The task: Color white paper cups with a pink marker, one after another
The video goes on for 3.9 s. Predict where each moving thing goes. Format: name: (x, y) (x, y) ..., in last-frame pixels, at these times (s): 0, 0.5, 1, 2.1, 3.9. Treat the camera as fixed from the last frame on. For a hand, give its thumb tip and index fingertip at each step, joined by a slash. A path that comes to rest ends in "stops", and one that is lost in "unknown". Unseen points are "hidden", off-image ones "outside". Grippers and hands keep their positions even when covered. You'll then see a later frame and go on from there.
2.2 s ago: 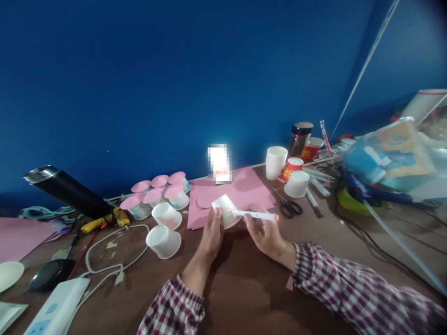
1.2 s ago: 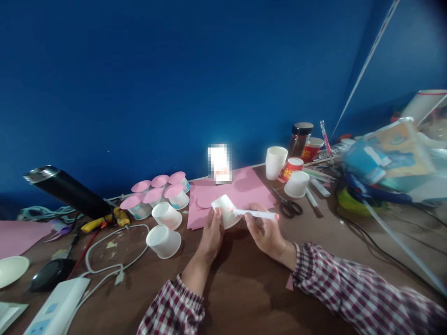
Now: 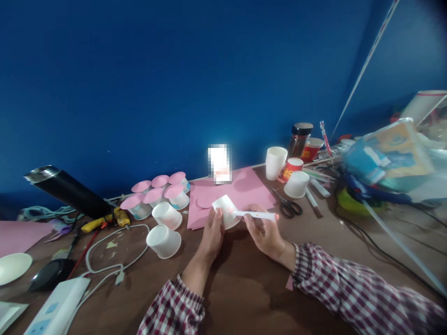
white paper cup: (226, 210) (225, 211) (223, 210) (231, 207) (247, 208)
pink marker with white barrel: (256, 215) (255, 213) (252, 214) (251, 211) (263, 203)
right hand: (245, 212)/(242, 214) (247, 210)/(242, 206) (244, 212)/(238, 207) (245, 210)/(241, 201) (251, 199)/(250, 195)

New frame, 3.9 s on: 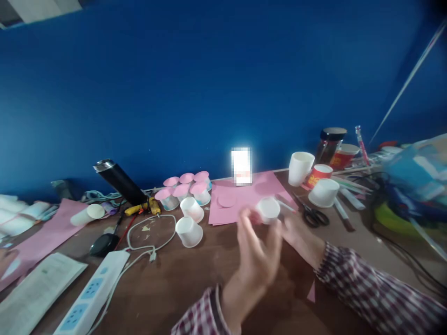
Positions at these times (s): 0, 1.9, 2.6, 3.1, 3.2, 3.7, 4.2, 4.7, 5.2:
white paper cup: (268, 210) (247, 208) (249, 209) (249, 209) (249, 209) (249, 211) (247, 211) (242, 211) (243, 213)
pink marker with white barrel: (286, 207) (276, 221) (276, 221) (277, 220) (277, 220) (280, 216) (287, 210) (283, 216) (283, 217)
left hand: (276, 229)/(257, 210) (242, 203)/(250, 206) (243, 204)/(251, 210) (246, 206)/(251, 209) (246, 206)/(252, 209) (243, 206)/(252, 207) (239, 204)/(248, 205) (231, 201)/(245, 204) (233, 201)/(248, 205)
right hand: (273, 201)/(273, 198) (265, 219)/(261, 216) (265, 219)/(260, 218) (266, 217)/(261, 219) (266, 217)/(262, 219) (270, 212)/(266, 214) (278, 205)/(272, 206) (273, 213)/(267, 212) (272, 214)/(265, 212)

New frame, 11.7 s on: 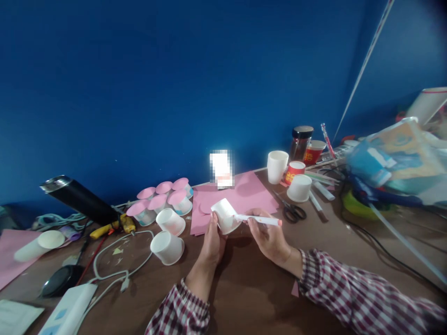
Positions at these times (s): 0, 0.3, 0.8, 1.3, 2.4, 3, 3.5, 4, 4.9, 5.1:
white paper cup: (226, 215) (225, 215) (226, 215) (226, 215) (229, 217) (229, 217) (229, 218) (232, 220) stops
left hand: (215, 208)/(227, 205) (215, 208)/(227, 204) (216, 208)/(228, 205) (214, 208)/(227, 205) (220, 212)/(231, 212) (217, 223)/(217, 212) (214, 220)/(219, 210) (223, 213)/(229, 210) stops

